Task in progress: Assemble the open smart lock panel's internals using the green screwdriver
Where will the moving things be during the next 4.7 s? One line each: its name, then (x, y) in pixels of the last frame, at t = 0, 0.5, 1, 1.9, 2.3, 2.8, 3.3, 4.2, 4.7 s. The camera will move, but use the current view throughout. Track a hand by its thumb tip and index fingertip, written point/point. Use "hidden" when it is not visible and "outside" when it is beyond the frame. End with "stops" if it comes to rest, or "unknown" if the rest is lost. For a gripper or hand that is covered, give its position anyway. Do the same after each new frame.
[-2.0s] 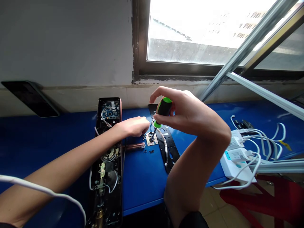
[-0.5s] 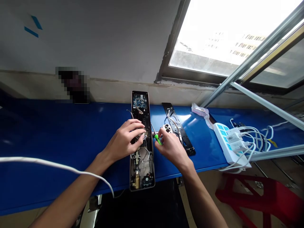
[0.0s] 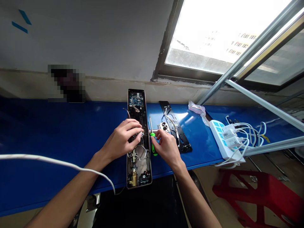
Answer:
small black plastic cover: hidden (138, 118) (135, 117) (143, 115) (176, 131) (170, 140) stops
left hand: (141, 134)/(145, 132) (130, 121)/(134, 112) (129, 121)/(135, 111) (135, 121)/(140, 110) (170, 133)/(170, 134) (168, 137)/(164, 140) (167, 133)/(163, 135) (158, 119)/(159, 118) (133, 107)/(137, 109)
right hand: (153, 136)/(156, 139) (144, 118)/(145, 120) (141, 117)/(139, 117) (148, 117)/(149, 116) (179, 130)/(180, 130) (174, 138)/(173, 136) (174, 137)/(173, 134) (166, 122)/(166, 122) (143, 113)/(141, 113)

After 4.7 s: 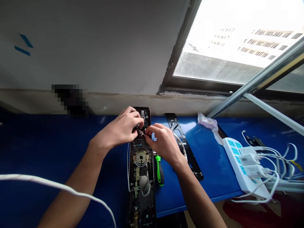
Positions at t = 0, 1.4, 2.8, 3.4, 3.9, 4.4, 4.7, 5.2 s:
green and black screwdriver: (159, 170) (159, 170) (159, 170) (159, 170) (159, 170) (162, 167) (160, 153) (149, 141)
small red circuit board: (143, 132) (146, 132) (164, 136) hidden hidden hidden hidden (162, 138)
left hand: (137, 129)/(141, 131) (149, 126)/(151, 126) (162, 138)/(161, 139) (162, 138)/(161, 139) (160, 137)/(162, 138) (151, 130)/(155, 130) (147, 126)/(151, 120) (149, 126)/(157, 127)
right hand: (148, 136)/(145, 135) (149, 138)/(147, 139) (160, 140)/(159, 135) unknown

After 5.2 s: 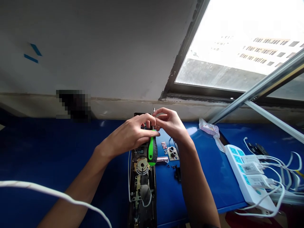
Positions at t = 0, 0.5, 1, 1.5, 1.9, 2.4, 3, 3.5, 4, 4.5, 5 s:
green and black screwdriver: (152, 148) (159, 126) (176, 107) (177, 113) (177, 115) (169, 119) (165, 118) (163, 118) (161, 122) (160, 126) (164, 123)
left hand: (152, 134)/(160, 135) (150, 123)/(154, 119) (153, 128)/(144, 103) (154, 134)/(152, 110) (153, 136)/(150, 113) (156, 140)/(148, 115) (145, 143)/(150, 125) (143, 148)/(148, 129) stops
right hand: (151, 119)/(153, 117) (156, 117)/(154, 116) (170, 108)/(177, 96) (169, 116)/(175, 103) (169, 120)/(173, 104) (162, 124)/(166, 106) (160, 124)/(162, 106) (158, 123)/(159, 105) (157, 125)/(152, 113) (158, 127)/(149, 123) (160, 126)/(155, 114)

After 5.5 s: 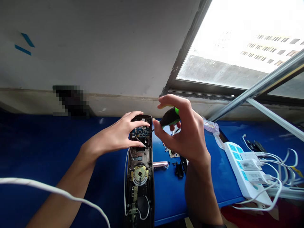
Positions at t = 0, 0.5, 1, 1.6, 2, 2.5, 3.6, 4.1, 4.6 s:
green and black screwdriver: (170, 117) (171, 116) (171, 115) (169, 115) (169, 116) (172, 115) (216, 113) (198, 128) (203, 129)
left hand: (146, 147)/(150, 126) (148, 143)/(151, 125) (149, 140)/(152, 125) (149, 139)/(152, 125) (149, 139)/(152, 125) (149, 139)/(151, 127) (159, 143)/(157, 146) (162, 145)/(165, 149) (163, 145)/(165, 149)
right hand: (161, 121)/(159, 102) (161, 119)/(159, 102) (163, 119)/(160, 102) (163, 121)/(161, 103) (163, 122)/(161, 107) (162, 119)/(163, 107) (199, 120)/(212, 103) (195, 133)/(189, 121) (199, 134)/(193, 121)

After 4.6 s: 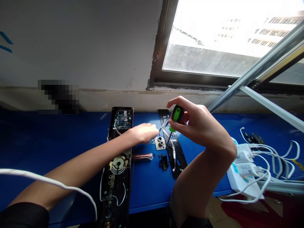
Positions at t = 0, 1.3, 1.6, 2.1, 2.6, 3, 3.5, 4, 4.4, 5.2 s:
green and black screwdriver: (176, 118) (170, 118) (158, 103) (108, 84) (97, 86) (104, 87) (90, 85) (94, 87) (97, 89) (103, 93)
left hand: (147, 138)/(148, 142) (149, 135)/(150, 138) (129, 122)/(133, 117) (111, 121)/(117, 111) stops
right hand: (172, 123)/(167, 110) (169, 121)/(162, 110) (151, 110)/(153, 86) (106, 94)/(105, 62) (97, 96)/(87, 72) (100, 97)/(92, 71) (96, 98)/(75, 66) (94, 96)/(81, 70) (99, 99)/(84, 76) (102, 99)/(89, 80)

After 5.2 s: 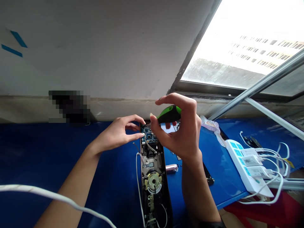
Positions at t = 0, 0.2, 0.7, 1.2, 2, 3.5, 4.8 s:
green and black screwdriver: (169, 115) (168, 114) (168, 115) (169, 117) (171, 117) (236, 126) (224, 140)
left hand: (146, 135)/(146, 124) (146, 135)/(146, 125) (146, 135)/(146, 124) (146, 135)/(146, 124) (146, 136)/(146, 125) (167, 145)/(163, 144) (173, 148)/(174, 153)
right hand: (158, 118)/(161, 102) (158, 119)/(160, 103) (158, 120)/(159, 107) (159, 120)/(160, 105) (160, 119)/(163, 110) (218, 130)/(223, 114) (221, 143)/(220, 136)

